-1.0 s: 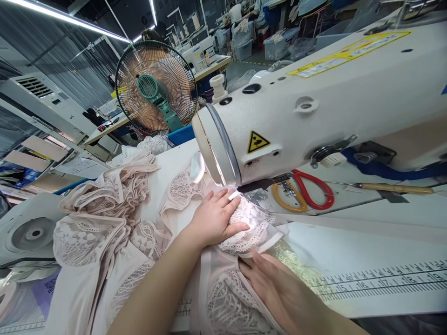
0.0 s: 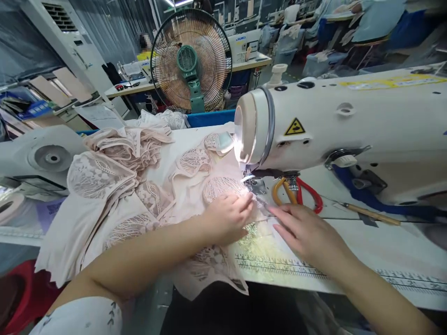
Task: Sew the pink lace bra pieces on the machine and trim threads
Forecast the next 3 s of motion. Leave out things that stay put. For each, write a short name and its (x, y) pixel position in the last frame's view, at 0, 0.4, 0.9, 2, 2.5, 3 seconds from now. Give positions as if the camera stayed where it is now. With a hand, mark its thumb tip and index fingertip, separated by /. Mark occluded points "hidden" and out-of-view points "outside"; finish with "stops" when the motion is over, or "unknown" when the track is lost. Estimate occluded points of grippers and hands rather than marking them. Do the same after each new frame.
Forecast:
pink lace bra piece: (213, 223) (211, 224) (211, 219) (212, 197) stops
left hand: (249, 226)/(250, 203) (237, 217)/(246, 212) (241, 215)/(248, 214) (235, 195)/(245, 198) (234, 191)/(245, 193) (235, 191)/(245, 192)
right hand: (279, 222)/(268, 209) (267, 208)/(252, 202) (260, 210)/(257, 213) (266, 208)/(253, 201) (273, 202)/(264, 198) (275, 203)/(266, 199)

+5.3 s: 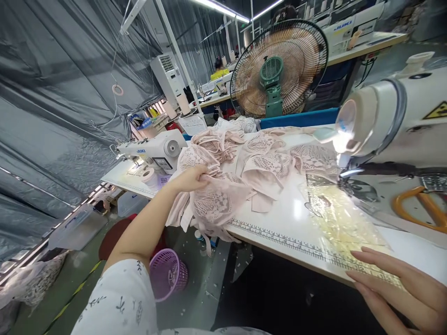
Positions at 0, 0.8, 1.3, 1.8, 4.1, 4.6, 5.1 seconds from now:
pink lace bra piece: (210, 198) (330, 197) (353, 227) (349, 300) (339, 300) (337, 305) (336, 305)
left hand: (208, 181)/(207, 179) (283, 170)/(275, 167) (317, 197)/(307, 192) (358, 270)/(349, 271) (320, 257)/(308, 223) (300, 245)/(297, 226) (302, 242)/(301, 219)

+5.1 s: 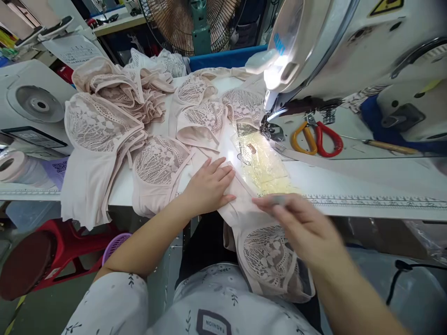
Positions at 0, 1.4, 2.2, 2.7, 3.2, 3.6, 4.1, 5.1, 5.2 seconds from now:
pink lace bra piece: (257, 233) (241, 220) (243, 219) (247, 219) (247, 221) (250, 223) (251, 225) (252, 222) (253, 222)
small flat metal blade: hidden (225, 169) (227, 171) (243, 178) (235, 178) (254, 192) (244, 179) (258, 189) (253, 185)
left hand: (234, 196)/(233, 174) (236, 199)/(226, 173) (233, 207)/(230, 179) (232, 210)/(236, 182) (231, 211)/(235, 183) (231, 208)/(233, 181) (234, 215)/(238, 186) (235, 220)/(242, 189) (234, 219)/(242, 189)

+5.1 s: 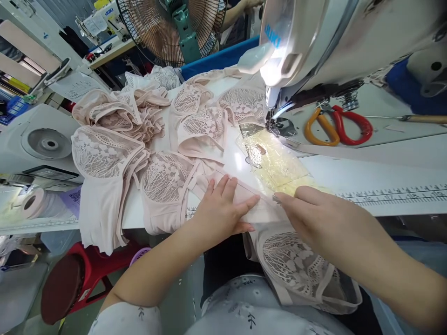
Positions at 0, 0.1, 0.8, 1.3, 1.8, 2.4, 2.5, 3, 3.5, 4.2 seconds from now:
pink lace bra piece: (276, 234) (276, 234) (276, 234) (271, 237) (271, 238) (271, 237) (271, 238) (270, 238) (268, 236) (267, 233)
small flat metal blade: (276, 198) (269, 194) (289, 207) (275, 200) (251, 191) (269, 196) (259, 193) (268, 201) (272, 200) (298, 227)
left hand: (255, 233)/(257, 196) (254, 232)/(257, 196) (254, 230)/(253, 195) (260, 233)/(258, 199) (260, 244)/(260, 207) (260, 245)/(265, 205) stops
right hand: (291, 206)/(283, 206) (286, 202)/(275, 198) (300, 215)/(292, 218) (281, 204)/(274, 207) (263, 196)/(260, 200) (285, 205)/(273, 200) (273, 199)/(263, 195) (283, 209)/(278, 215) (289, 209)/(280, 209) (305, 230)/(294, 231)

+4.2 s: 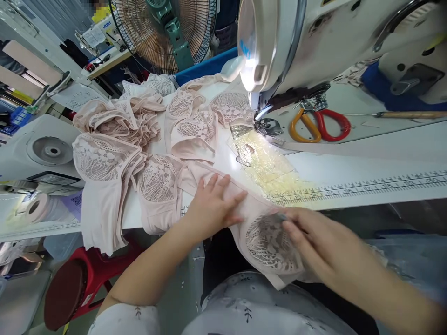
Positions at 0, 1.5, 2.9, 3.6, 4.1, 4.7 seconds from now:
pink lace bra piece: (257, 228) (255, 219) (255, 220) (256, 221) (259, 221) (261, 222)
small flat metal blade: (281, 219) (252, 185) (264, 187) (262, 188) (296, 190) (276, 193)
left hand: (242, 220)/(243, 193) (258, 219)/(251, 193) (255, 216)/(252, 193) (255, 215)/(253, 193) (253, 212)/(252, 193) (297, 233)/(287, 204)
right hand: (286, 221)/(278, 223) (272, 190)/(260, 191) (284, 191)/(268, 189) (285, 192)/(269, 191) (311, 193)/(300, 197) (291, 197)/(279, 196)

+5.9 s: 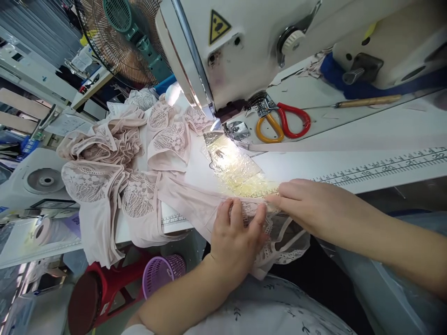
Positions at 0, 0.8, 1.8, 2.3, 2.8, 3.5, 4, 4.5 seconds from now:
small flat metal blade: (266, 198) (264, 198) (300, 196) (286, 196) (311, 195) (305, 196) (315, 193) (246, 188)
left hand: (265, 229)/(262, 205) (284, 232)/(275, 207) (286, 230)/(281, 205) (294, 234)/(293, 205) (285, 232)/(295, 205) (286, 231)/(296, 204) (287, 232)/(295, 205) (265, 241)/(260, 232)
right hand: (286, 203)/(276, 209) (287, 203)/(272, 206) (327, 198)/(310, 204) (310, 200)/(294, 203) (335, 201)/(314, 203) (330, 202)/(309, 202) (338, 198)/(313, 194) (252, 199)/(257, 204)

